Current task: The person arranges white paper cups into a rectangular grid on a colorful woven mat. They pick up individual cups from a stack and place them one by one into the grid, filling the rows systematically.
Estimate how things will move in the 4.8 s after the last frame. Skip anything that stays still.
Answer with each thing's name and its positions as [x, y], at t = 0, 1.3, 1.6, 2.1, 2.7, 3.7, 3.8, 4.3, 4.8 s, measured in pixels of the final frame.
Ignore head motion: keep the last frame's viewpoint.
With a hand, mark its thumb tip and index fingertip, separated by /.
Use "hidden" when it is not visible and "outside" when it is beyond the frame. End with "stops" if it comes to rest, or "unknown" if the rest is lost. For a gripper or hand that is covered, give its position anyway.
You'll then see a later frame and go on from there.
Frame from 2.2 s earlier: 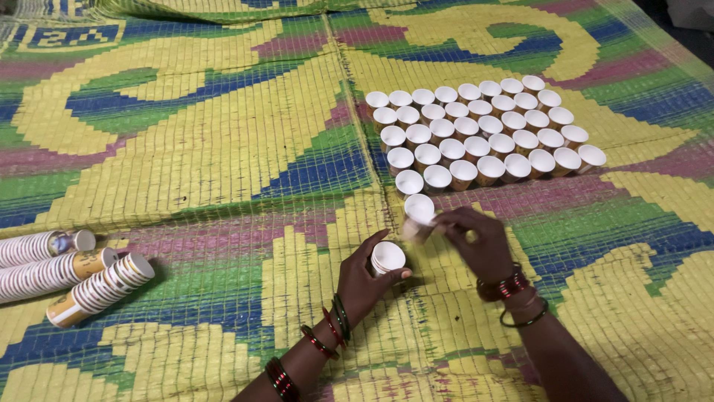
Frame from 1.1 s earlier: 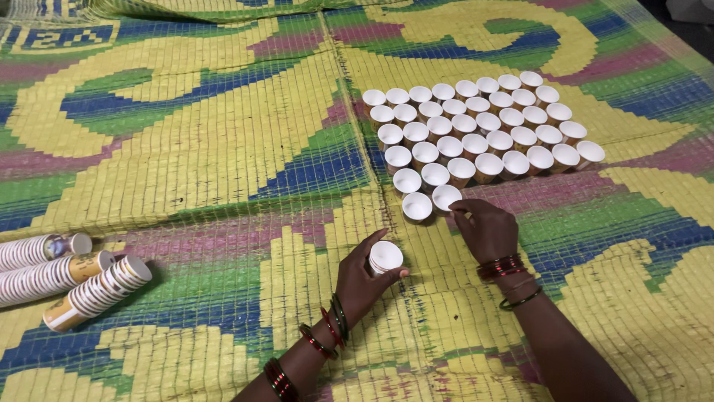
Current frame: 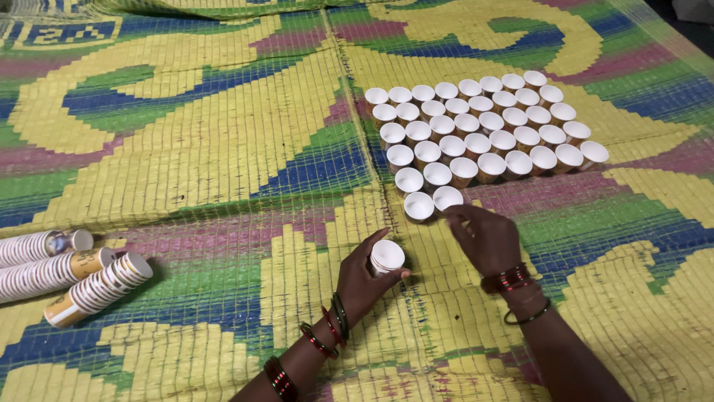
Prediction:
white paper cup: hidden [497, 179] [489, 189] [476, 195] stops
white paper cup: hidden hidden hidden hidden hidden [389, 254] [390, 255] [478, 180] [513, 188]
right hand: [448, 222]/[449, 213] [511, 194]/[515, 186] [503, 198]/[503, 192] [488, 204]/[487, 198] [488, 204]/[486, 198] [404, 277]/[399, 264] [404, 272]/[400, 262] [496, 197]/[499, 191] [528, 194]/[527, 187]

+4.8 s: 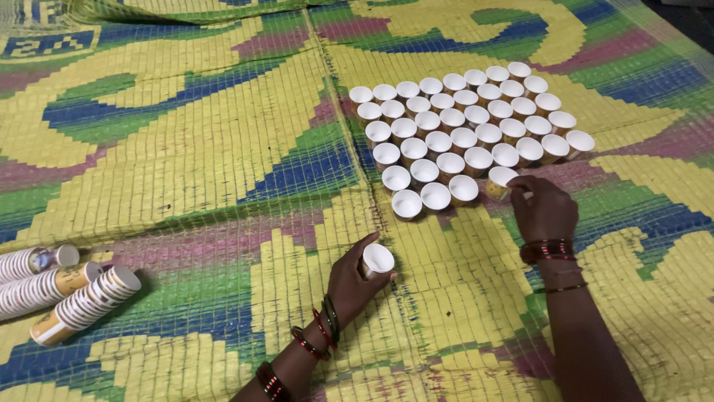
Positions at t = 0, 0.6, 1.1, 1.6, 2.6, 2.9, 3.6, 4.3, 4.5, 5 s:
white paper cup: hidden hidden hidden hidden [388, 259] [398, 251] [529, 172] [515, 180] stops
white paper cup: [377, 261] [376, 262] [377, 262] [375, 258] [383, 268] [387, 272] [384, 266] stops
left hand: [396, 277]/[377, 232] [396, 277]/[377, 232] [395, 277]/[378, 232] [397, 274]/[376, 231] [406, 288]/[388, 237] [407, 294]/[391, 246] [401, 285]/[385, 239] stops
right hand: [516, 188]/[514, 181] [505, 194]/[503, 189] [505, 195]/[503, 187] [452, 215]/[452, 205] [415, 268]/[402, 264] [420, 251]/[415, 254] [535, 185]/[536, 177] [519, 191]/[520, 186] stops

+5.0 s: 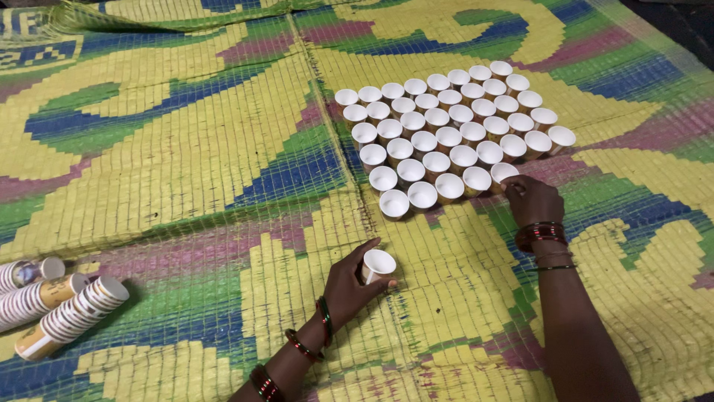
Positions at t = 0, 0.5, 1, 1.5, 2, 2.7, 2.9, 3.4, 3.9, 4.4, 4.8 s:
white paper cup: [377, 266] [375, 262] [375, 262] [513, 154] [538, 171] [530, 172] [529, 172] stops
stack of paper cups: [73, 318] [73, 318] [73, 318] [73, 318] [73, 318] [73, 318] [73, 318] [73, 318] [73, 318] [73, 318] [84, 296]
left hand: [396, 285]/[379, 238] [394, 282]/[374, 235] [392, 281]/[372, 234] [389, 278]/[372, 234] [388, 275]/[371, 235] [388, 276]/[372, 235] [388, 276]/[371, 235] [388, 275]/[372, 235] [363, 248]/[344, 215] [258, 210]/[249, 188] [108, 283]/[51, 282]
right hand: [506, 187]/[509, 183] [471, 197]/[471, 189] [397, 269]/[390, 256] [537, 171]/[539, 157] [551, 182]/[549, 177] [542, 179]/[540, 173] [539, 184]/[540, 172] [542, 182]/[549, 168] [553, 172]/[555, 161] [509, 174]/[512, 167] [512, 176]/[512, 167]

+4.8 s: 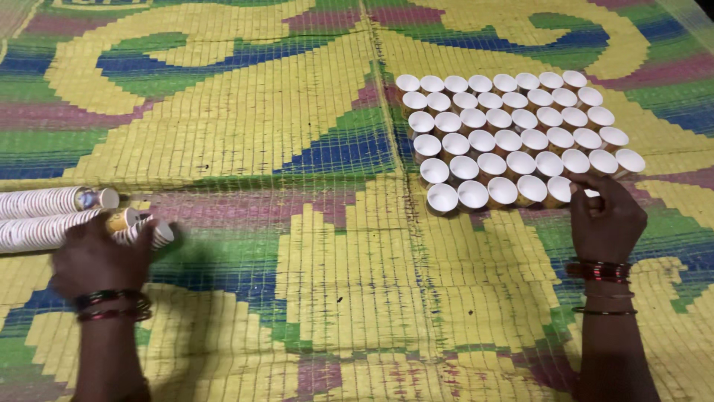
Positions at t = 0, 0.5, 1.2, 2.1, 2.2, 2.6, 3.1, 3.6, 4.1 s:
stack of paper cups: [139, 238] [123, 243] [160, 232] [428, 239] [430, 238] [421, 230] [419, 236] stops
white paper cup: hidden hidden hidden hidden hidden hidden hidden [424, 230] [566, 162]
left hand: [158, 229]/[109, 219] [160, 235]/[83, 225] [189, 236]/[124, 210] [412, 236]/[411, 223] [419, 251]/[410, 224] [416, 260]/[401, 214] [422, 267]/[405, 212] [424, 259]/[412, 215] [422, 256]/[408, 214]
right hand: [577, 191]/[578, 181] [579, 190]/[578, 179] [571, 187]/[574, 181] [433, 263]/[438, 212] [435, 260]/[441, 211] [447, 244]/[445, 218] [443, 242]/[442, 231] [444, 247]/[441, 237] [588, 182]/[588, 175]

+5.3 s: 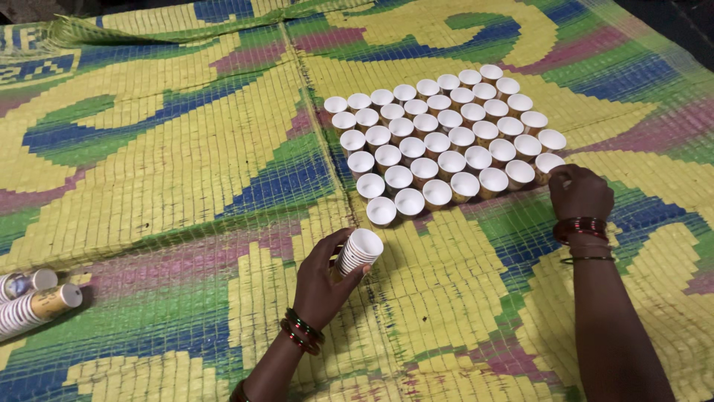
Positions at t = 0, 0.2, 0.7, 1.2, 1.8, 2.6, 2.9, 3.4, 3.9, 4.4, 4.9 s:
right hand: [559, 174]/[557, 175] [555, 176]/[557, 174] [555, 176]/[557, 175] [551, 177]/[554, 172] [552, 178]/[553, 173] [558, 178]/[578, 160] [561, 178]/[583, 159] [551, 184]/[556, 172] [554, 182]/[553, 173] [557, 178]/[556, 173] [539, 174]/[538, 167]

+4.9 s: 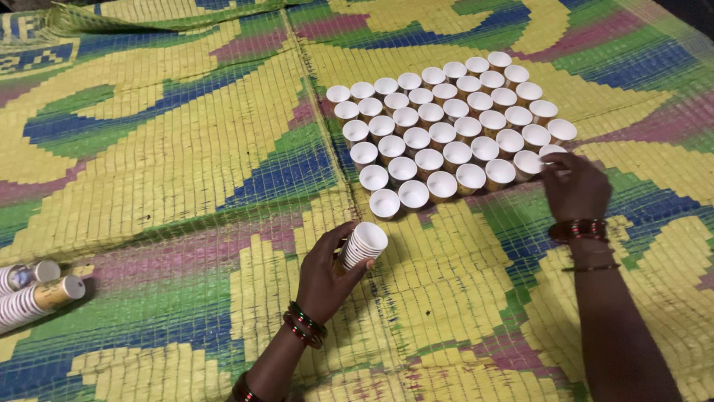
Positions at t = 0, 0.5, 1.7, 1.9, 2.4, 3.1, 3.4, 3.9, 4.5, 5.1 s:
stack of paper cups: [364, 246] [364, 248] [364, 249] [365, 250] [365, 250] [362, 249] [361, 249] [358, 251] [350, 257] [349, 259]
white paper cup: hidden hidden [595, 143] [583, 152] [577, 153] [571, 156] stops
white paper cup: hidden hidden hidden hidden hidden hidden hidden [371, 241] [409, 213] [394, 232]
left hand: [373, 262]/[354, 223] [376, 266]/[358, 224] [374, 264]/[358, 225] [374, 266]/[358, 224] [375, 266]/[359, 224] [373, 265]/[355, 223] [371, 266]/[354, 224] [372, 268]/[354, 226] [359, 274]/[341, 232] [359, 275]/[341, 234]
right hand: [546, 167]/[544, 161] [397, 257]/[388, 241] [610, 159]/[606, 153] [594, 163]/[591, 158] [588, 164]/[585, 159] [517, 168]/[515, 158] [391, 258]/[383, 239] [389, 259]/[384, 248] [427, 226]/[425, 215] [409, 246]/[407, 237]

